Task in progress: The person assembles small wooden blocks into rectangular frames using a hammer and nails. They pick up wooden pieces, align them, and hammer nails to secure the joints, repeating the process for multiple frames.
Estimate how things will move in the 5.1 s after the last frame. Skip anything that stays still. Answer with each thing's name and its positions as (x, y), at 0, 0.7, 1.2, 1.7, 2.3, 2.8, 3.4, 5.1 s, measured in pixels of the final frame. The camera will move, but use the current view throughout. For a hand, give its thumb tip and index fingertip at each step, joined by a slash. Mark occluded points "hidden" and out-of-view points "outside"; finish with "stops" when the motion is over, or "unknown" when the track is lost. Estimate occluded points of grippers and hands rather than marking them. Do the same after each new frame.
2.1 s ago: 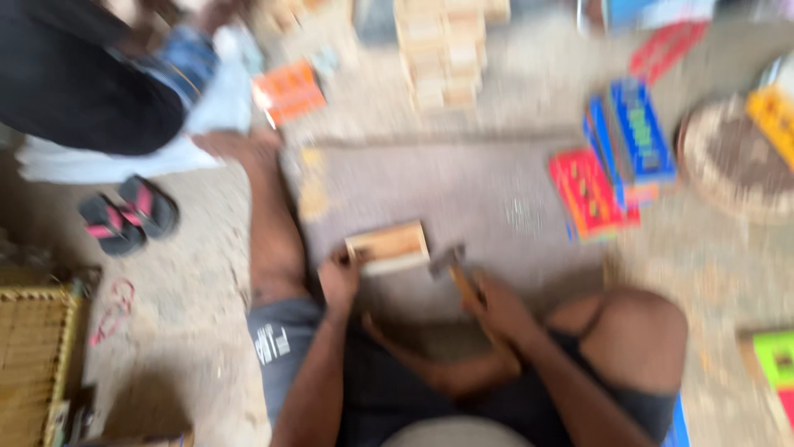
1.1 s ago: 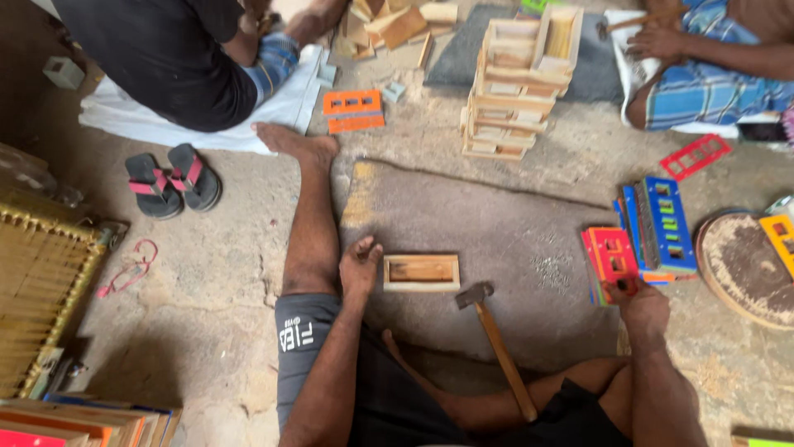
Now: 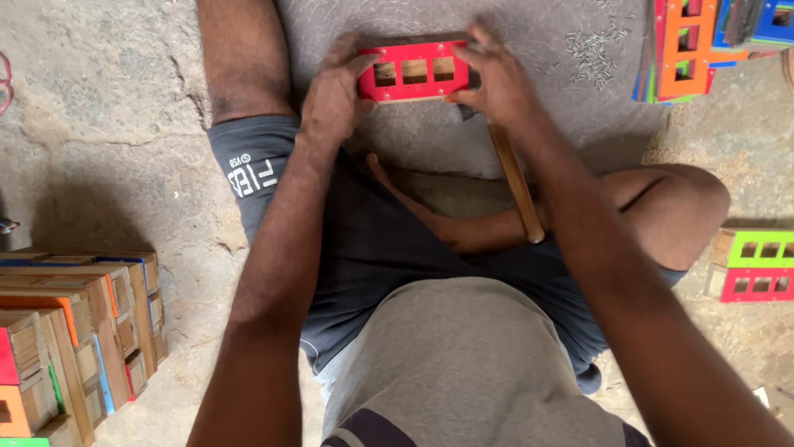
rectangular wooden box frame: (414, 75) (413, 61) (429, 52) (423, 55) (418, 49) (409, 49) (410, 49) (415, 67)
red three-hole cover plate: (414, 71) (407, 55) (408, 52) (398, 54) (406, 49) (407, 45) (408, 44) (410, 61)
left hand: (371, 104)/(374, 55) (365, 85)/(361, 55) (569, 59)/(554, 46) (522, 26)/(532, 17) (313, 47)/(318, 46) (427, 44)/(433, 38) (427, 38)/(433, 28) (431, 75)/(431, 70)
right hand: (446, 101)/(451, 46) (435, 76)/(450, 50) (436, 79)/(450, 45) (436, 78)/(443, 59) (441, 76)/(450, 54) (442, 71)/(453, 45) (451, 72)/(448, 19) unknown

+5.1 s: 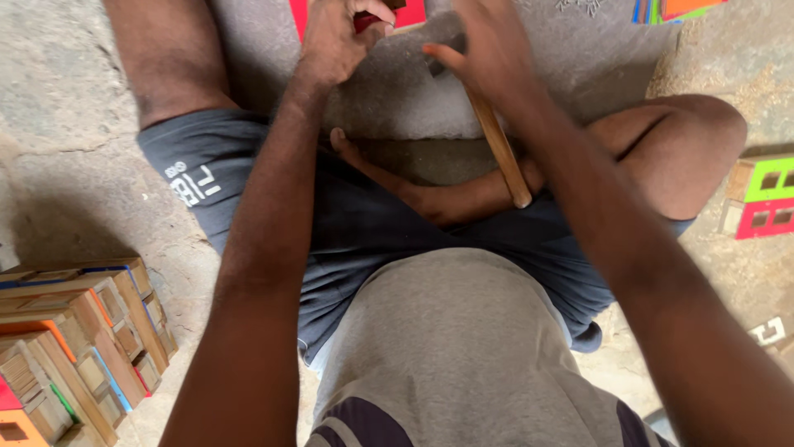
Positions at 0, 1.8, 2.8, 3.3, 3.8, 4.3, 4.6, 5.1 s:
wooden-handled hammer: (489, 124) (520, 81) (478, 119) (476, 107) (476, 103) (443, 87) (426, 67) (417, 61)
rectangular wooden box frame: (366, 19) (372, 25) outside outside outside (376, 24) (367, 31) (376, 20)
red three-hole cover plate: (362, 11) (367, 16) outside outside outside (373, 15) (364, 23) (368, 14)
left hand: (389, 24)/(388, 18) (380, 47)/(371, 1) (559, 8)/outside outside (323, 19)/(321, 9) (364, 30)/(360, 23) (363, 31)/(360, 22) (357, 41)/(334, 1)

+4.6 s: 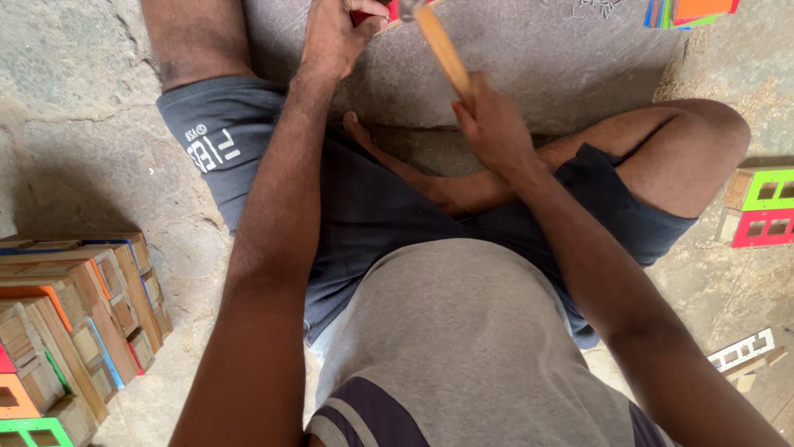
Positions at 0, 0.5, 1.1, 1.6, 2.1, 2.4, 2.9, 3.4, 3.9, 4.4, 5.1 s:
wooden-handled hammer: (444, 56) (436, 50) (471, 134) (471, 134) (462, 169) (457, 166) (478, 116) (477, 105) (493, 46) (495, 46) (483, 121)
rectangular wooden box frame: (387, 20) (396, 11) outside outside (379, 1) (379, 1) outside (381, 4) (379, 2) outside outside
red three-hole cover plate: (385, 11) (388, 4) outside outside outside outside outside outside outside outside outside
left hand: (383, 19)/(381, 10) (375, 29)/outside outside outside outside outside outside (413, 17)/(412, 4) (416, 23)/outside (406, 26)/outside outside
right hand: (454, 103)/(464, 86) (459, 96)/(473, 86) (450, 51)/(462, 32) (483, 114)/(493, 78) (445, 155)/(448, 147) (441, 152)/(438, 138) (466, 128)/(463, 84) (471, 133)/(479, 134) (492, 97)/(503, 74) (491, 103)/(507, 100) (470, 144)/(479, 150)

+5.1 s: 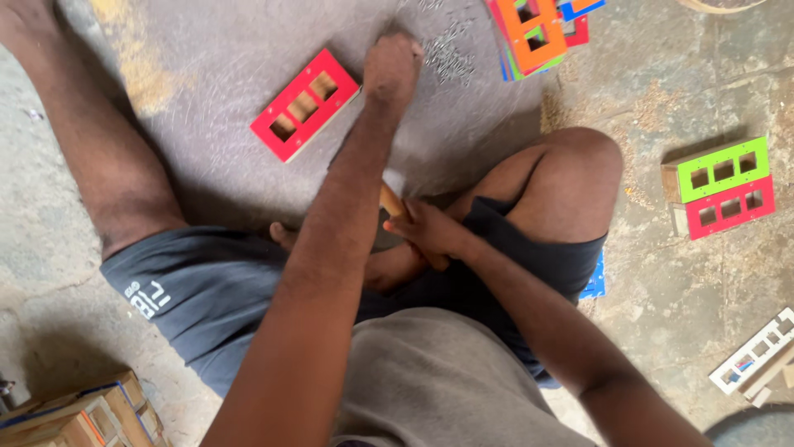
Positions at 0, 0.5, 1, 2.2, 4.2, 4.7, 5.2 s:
wooden-handled hammer: (391, 201) (381, 194) (385, 197) (353, 159) (361, 204) stops
rectangular wooden box frame: (305, 108) (305, 108) (305, 108) (301, 118) hidden hidden (732, 200)
red three-hole cover plate: (304, 104) (304, 104) (304, 104) (299, 113) hidden hidden (733, 192)
left hand: (419, 43)/(413, 49) (405, 63)/(400, 60) (419, 65)/(410, 59) (307, 142)/(302, 131) (247, 155)/(233, 140) (272, 172)/(260, 153) (269, 192)/(260, 173)
right hand: (385, 224)/(401, 223) (381, 224)/(396, 222) (382, 223)/(399, 225) (370, 203)/(377, 186) (645, 58)/(697, 16) unknown

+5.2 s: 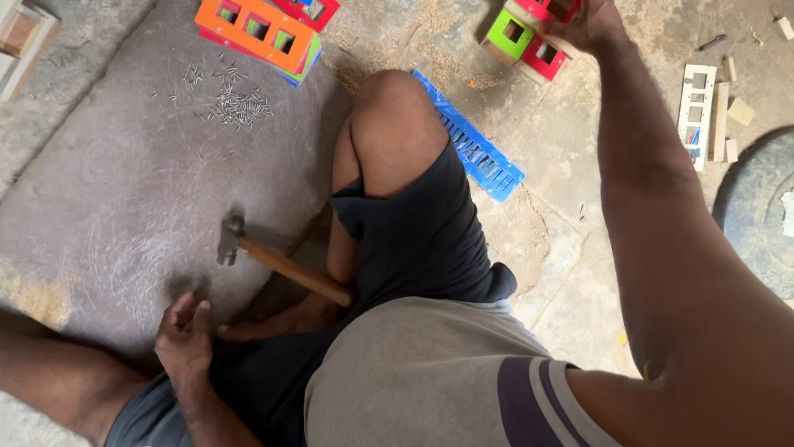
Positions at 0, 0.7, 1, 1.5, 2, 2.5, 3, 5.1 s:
wooden-handled hammer: (283, 264) (283, 264) (283, 264) (283, 264) (283, 264) (270, 257) (31, 334) (254, 266)
pale wooden box frame: outside outside outside outside outside (126, 265) (126, 277) (174, 268)
left hand: (205, 304)/(188, 294) (141, 316)/(136, 303) (145, 299)/(123, 289) (148, 288)/(128, 274) (116, 269)/(111, 250) (124, 257)/(103, 258) (125, 267)/(85, 279) (136, 311)/(112, 312)
right hand: (531, 33)/outside (406, 93)/(410, 67) (298, 234)/(276, 216) outside outside (288, 260)/(245, 220) (152, 292)/(63, 275) (258, 15)/outside

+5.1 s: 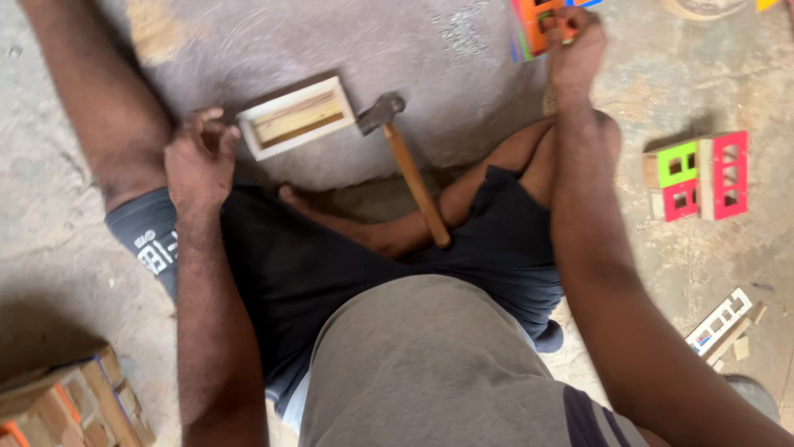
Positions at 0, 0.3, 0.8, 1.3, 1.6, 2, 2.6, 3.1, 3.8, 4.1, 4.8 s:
pale wooden box frame: (296, 118) (296, 117) (301, 117) (302, 116) (297, 110) (297, 110) (297, 110) (294, 108) (292, 114) (301, 106) (286, 91)
orange three-hole cover plate: (543, 17) (541, 15) (316, 109) (311, 111) (306, 105) (297, 97) hidden hidden hidden hidden hidden
orange three-hole cover plate: hidden hidden (527, 4) (527, 4) (527, 4) (527, 4) (527, 4) outside (344, 73) (288, 107) (274, 89)
left hand: (238, 124)/(217, 106) (257, 122)/(239, 97) (254, 109)/(227, 80) (273, 155)/(252, 114) (277, 150)/(250, 121) (274, 145)/(239, 113) (225, 109)/(210, 95) (257, 125)/(233, 96) (258, 115)/(217, 68) (269, 151)/(260, 101) (254, 121)/(241, 104)
right hand: outside (526, 27)/outside (352, 126)/(332, 81) (345, 130)/(332, 88) (337, 119)/(332, 88) (326, 124)/(329, 88) outside (504, 35)/outside (395, 99)/(390, 57) (342, 125)/(317, 68) (321, 95)/(320, 71)

